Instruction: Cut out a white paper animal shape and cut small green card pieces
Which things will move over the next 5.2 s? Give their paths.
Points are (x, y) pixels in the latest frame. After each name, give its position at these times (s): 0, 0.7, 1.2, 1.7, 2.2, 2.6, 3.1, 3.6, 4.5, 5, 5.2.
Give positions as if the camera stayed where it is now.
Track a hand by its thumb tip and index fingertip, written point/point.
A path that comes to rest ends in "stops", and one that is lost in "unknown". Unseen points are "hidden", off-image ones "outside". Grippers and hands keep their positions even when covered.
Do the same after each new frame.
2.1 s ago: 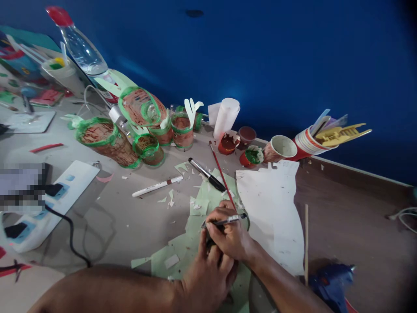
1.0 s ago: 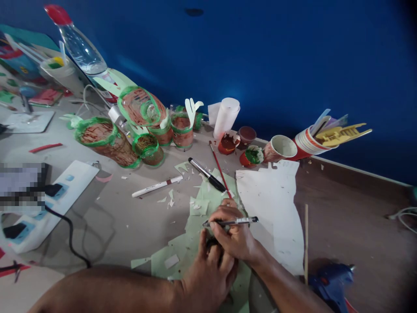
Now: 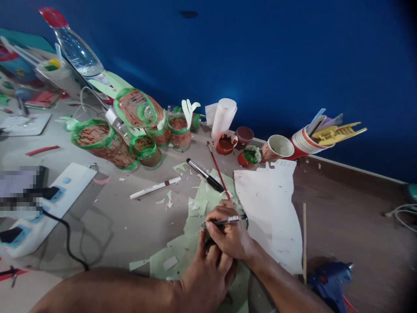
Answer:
clear pen with black grip: (225, 221) (226, 221) (226, 220) (226, 220) (226, 219) (230, 219) (247, 225) (241, 225) (233, 218) (226, 214) (224, 214)
left hand: (235, 289)/(236, 258) (234, 291)/(236, 258) (234, 285)/(237, 256) (234, 284)/(236, 257) (232, 280)/(235, 258) (233, 287)/(236, 257) (232, 286)/(233, 252) (231, 281)/(229, 254) (194, 208)/(198, 203) (193, 207)/(197, 207) (195, 206)/(198, 208)
right hand: (210, 222)/(208, 226) (211, 221)/(209, 225) (211, 220)/(209, 226) (212, 220)/(211, 225) (213, 218)/(212, 224) (216, 217)/(214, 223) (229, 206)/(223, 193) (229, 204)/(220, 195) (228, 206)/(217, 199) (223, 203)/(214, 197) (221, 205)/(212, 198)

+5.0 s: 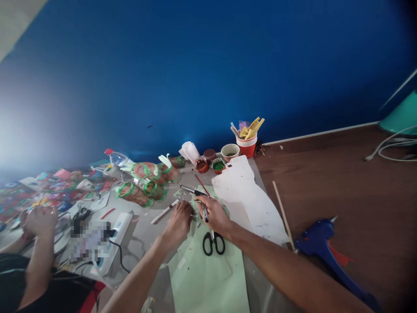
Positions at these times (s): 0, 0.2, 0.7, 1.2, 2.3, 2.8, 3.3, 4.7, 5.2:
clear pen with black grip: (204, 210) (203, 211) (204, 212) (205, 211) (204, 223) (198, 227) (201, 243) (195, 232) (193, 239)
large white paper cutout: (248, 198) (248, 198) (248, 198) (248, 198) (248, 198) (248, 198) (249, 205) (242, 207) (222, 145)
left hand: (190, 216)/(194, 217) (190, 215)/(194, 216) (186, 210)/(187, 211) (190, 222)/(187, 220) (190, 221)/(187, 218) (182, 233)/(187, 231) (240, 198)/(258, 196) (243, 170)/(243, 175) (188, 122)/(184, 120)
right hand: (198, 203)/(193, 201) (197, 204)/(192, 203) (198, 204)/(193, 202) (198, 205)/(193, 201) (196, 220)/(186, 208) (196, 228)/(187, 219) (196, 233)/(193, 230) (194, 235)/(187, 223) (192, 240)/(185, 230)

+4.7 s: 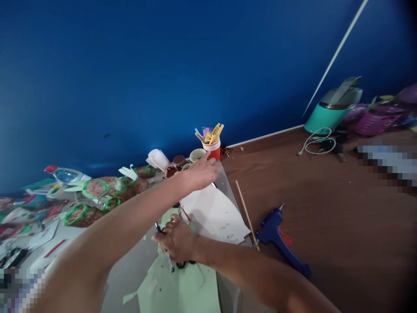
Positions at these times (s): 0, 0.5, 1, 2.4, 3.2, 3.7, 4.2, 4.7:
clear pen with black grip: (166, 248) (163, 256) (165, 255) (165, 255) (182, 228) (180, 219) stops
large white paper cutout: (212, 210) (187, 153) (162, 133) (164, 142) (156, 146) stops
left hand: (209, 175)/(210, 180) (146, 132)/(142, 130) (127, 129)/(125, 125) (139, 143)/(141, 140) (162, 274)/(170, 270) (203, 290)/(196, 260) (207, 286)/(207, 261) (210, 291)/(206, 260)
right hand: (165, 252)/(157, 240) (162, 258)/(154, 249) (162, 255)/(156, 248) (162, 254)/(160, 247) (170, 217)/(166, 211) (168, 215)/(165, 219) (167, 224)/(170, 236) (166, 222)/(167, 233)

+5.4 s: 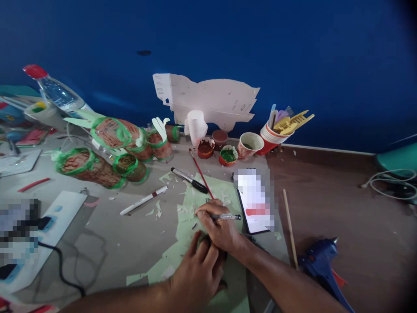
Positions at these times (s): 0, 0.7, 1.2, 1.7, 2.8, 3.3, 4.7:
clear pen with black grip: (219, 217) (222, 212) (220, 209) (218, 211) (217, 212) (221, 210) (226, 208)
left hand: (227, 287)/(223, 253) (191, 253)/(196, 248) (189, 264)/(197, 256) (185, 249)/(199, 239) (195, 240)/(195, 240) (178, 219)/(179, 215) (190, 242)/(196, 232)
right hand: (201, 210)/(197, 220) (205, 205)/(200, 214) (205, 203)/(202, 213) (203, 206)/(199, 214) (202, 207)/(198, 214) (206, 204)/(201, 213) (213, 200)/(208, 215)

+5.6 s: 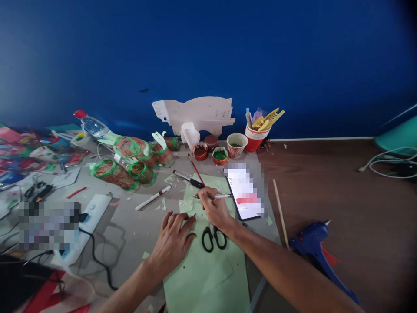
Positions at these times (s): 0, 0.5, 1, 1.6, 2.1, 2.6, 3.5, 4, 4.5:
clear pen with black grip: (213, 197) (213, 196) (213, 196) (213, 197) (212, 197) (212, 197) (202, 204) stops
left hand: (190, 232)/(195, 218) (190, 226)/(194, 217) (190, 226)/(194, 220) (185, 220)/(191, 219) (179, 220)/(189, 218) (186, 228)/(194, 223) (190, 246)/(195, 232) (197, 250)/(199, 236) (203, 254)/(205, 236)
right hand: (200, 190)/(197, 201) (200, 190)/(197, 201) (200, 190)/(197, 201) (199, 191)/(197, 201) (200, 191)/(197, 201) (199, 191)/(196, 201) (191, 206)/(199, 217) (193, 200)/(195, 212) unknown

